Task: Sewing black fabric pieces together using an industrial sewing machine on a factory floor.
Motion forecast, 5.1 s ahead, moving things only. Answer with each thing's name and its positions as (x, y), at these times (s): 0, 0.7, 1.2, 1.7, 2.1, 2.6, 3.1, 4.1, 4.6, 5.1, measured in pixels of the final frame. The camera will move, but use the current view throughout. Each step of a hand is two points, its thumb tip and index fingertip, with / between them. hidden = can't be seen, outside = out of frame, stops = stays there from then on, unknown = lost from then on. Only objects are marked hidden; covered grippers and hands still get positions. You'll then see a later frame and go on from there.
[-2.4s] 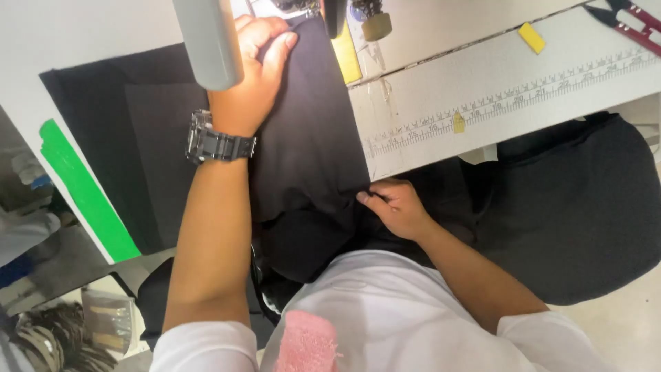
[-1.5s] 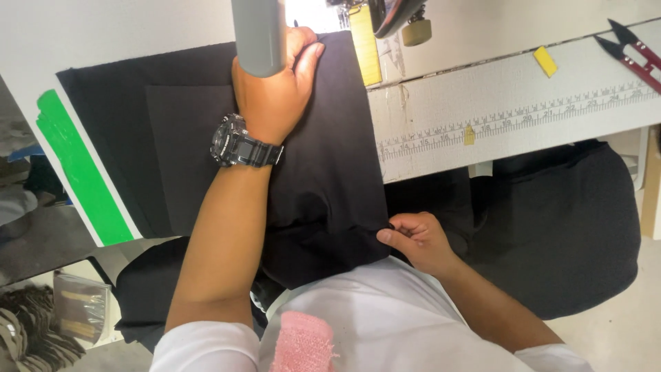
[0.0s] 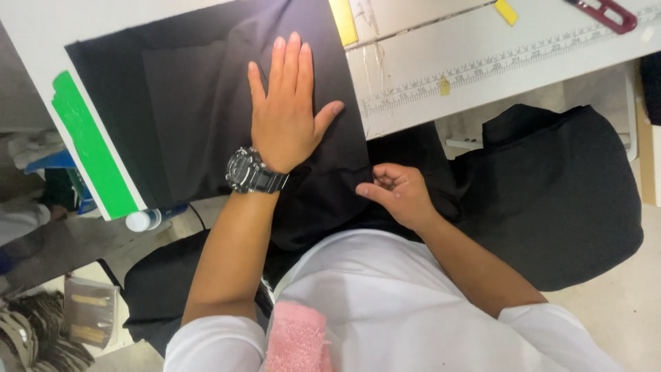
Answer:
black fabric panel with attached piece: (232, 124) (234, 124) (232, 124) (227, 101) (210, 61) (237, 75) (233, 70) (236, 115) (230, 121) (232, 127)
left hand: (340, 102)/(305, 48) (315, 98)/(303, 108) (320, 101)/(308, 56) (314, 85)/(299, 36) (301, 30)/outside outside unknown
right hand: (359, 187)/(385, 194) (361, 190)/(368, 174) (369, 195)/(375, 177) (364, 182)/(369, 152) (350, 130)/(346, 105) (335, 75)/(328, 62) (332, 60)/(328, 46) (351, 171)/(360, 158) (356, 167)/(361, 160) (356, 171)/(362, 165)

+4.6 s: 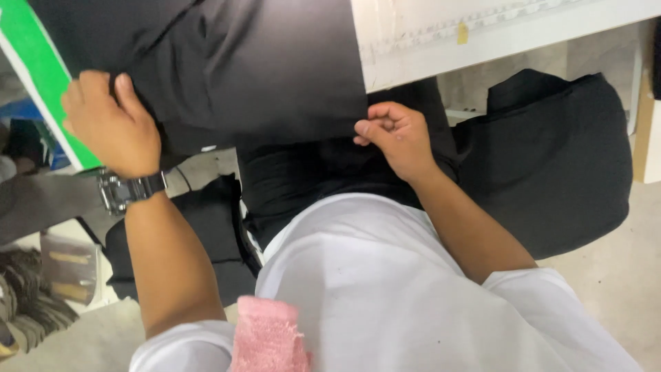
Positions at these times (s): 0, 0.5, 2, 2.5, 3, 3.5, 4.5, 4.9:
black fabric panel with attached piece: (222, 67) (224, 75) (270, 64) (199, 18) (202, 38) (208, 34) (203, 32) (195, 19)
left hand: (125, 81)/(113, 92) outside unknown
right hand: (360, 128)/(366, 121) (359, 133)/(366, 127) (335, 141)/(335, 114) (355, 128)/(353, 114) (358, 121)/(360, 113) (362, 122)/(364, 117) (368, 145)/(375, 114) (362, 117)/(366, 89)

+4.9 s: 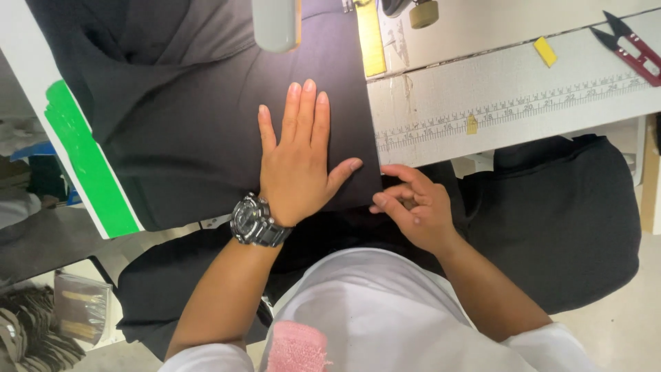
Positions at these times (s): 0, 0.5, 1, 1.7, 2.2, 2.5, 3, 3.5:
black fabric panel with attached piece: (222, 114) (229, 128) (231, 134) (212, 116) (199, 72) (177, 34) outside outside
left hand: (360, 158)/(323, 96) (359, 166)/(330, 105) (361, 166)/(330, 107) (358, 156)/(328, 91) (351, 101)/(315, 14) (347, 63)/outside outside outside
right hand: (377, 197)/(381, 171) (377, 194)/(387, 176) (377, 189)/(390, 176) (377, 173)/(367, 155) (364, 117)/(359, 102) (357, 77)/(355, 62) (398, 95)/(411, 70) (400, 140)/(407, 122)

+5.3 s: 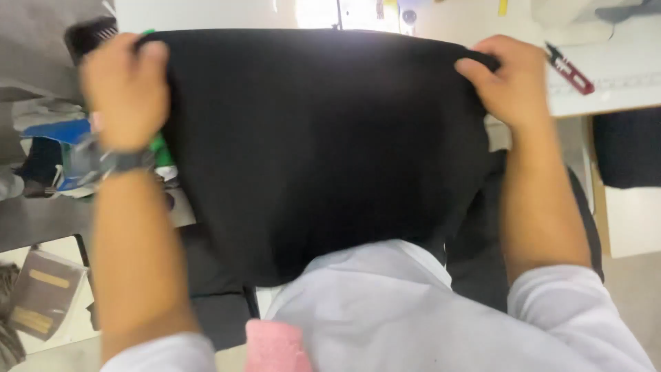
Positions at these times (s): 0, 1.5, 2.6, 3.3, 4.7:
black fabric panel with attached piece: (320, 145) (251, 159) (160, 279) (150, 274) (150, 274)
large black fabric panel: (485, 238) (485, 238) (485, 238) (533, 244) (493, 202)
left hand: (155, 47)/(150, 49) (164, 234)/(168, 229) (260, 263)/(260, 250) (258, 246)/(257, 242) (458, 208)/(449, 119)
right hand: (462, 65)/(472, 58) (422, 145)/(405, 140) (524, 203)/(530, 193) (486, 202)/(484, 200) (524, 148)/(518, 156)

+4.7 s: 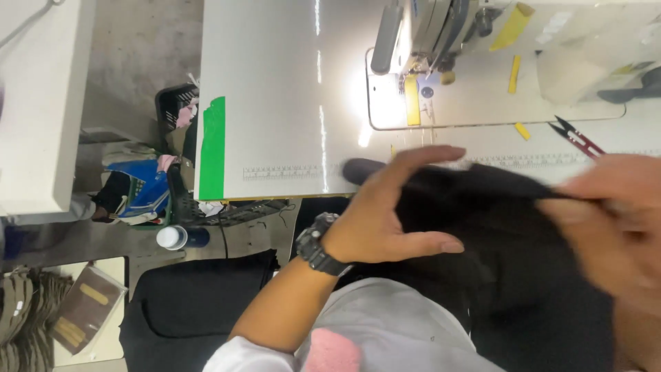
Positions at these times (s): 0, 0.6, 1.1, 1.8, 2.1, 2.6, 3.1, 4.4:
large black fabric panel: (506, 248) (480, 198) (365, 248) (314, 154) (310, 146) (308, 146) (311, 159) (311, 159)
left hand: (459, 238)/(451, 167) (387, 226)/(386, 217) (163, 256)/(182, 207) (364, 162)/(351, 126) (361, 148)/(349, 112) (360, 145)/(347, 110) (419, 262)/(441, 224) (411, 241)/(408, 229)
right hand: (525, 199)/(523, 206) (532, 166)/(537, 109) (586, 207)/(567, 248) (428, 160)/(441, 151) (392, 143)/(397, 126) (413, 194)/(424, 201) (460, 203)/(461, 206) (475, 216)/(477, 217)

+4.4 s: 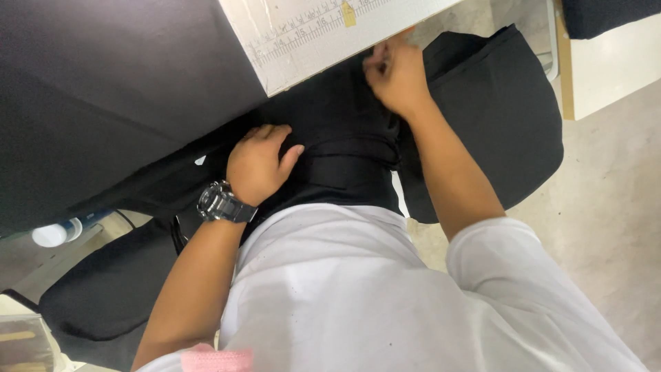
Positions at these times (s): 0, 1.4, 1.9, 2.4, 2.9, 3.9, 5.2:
large black fabric panel: (114, 93) (114, 93) (114, 93) (114, 93) (114, 93) (114, 93) (56, 95)
smaller black fabric piece: (330, 119) (334, 189) (413, 194) (250, 263) (128, 104) (122, 95) (153, 80)
left hand: (298, 149)/(290, 130) (337, 185)/(299, 193) (347, 270)/(337, 223) outside (11, 38)/outside (176, 73)/(174, 73) outside
right hand: (370, 72)/(372, 72) (346, 159)/(364, 163) (486, 73)/(502, 58) (533, 153)/(484, 64) (205, 46)/outside (240, 131)/(257, 74) (280, 125)/(286, 132)

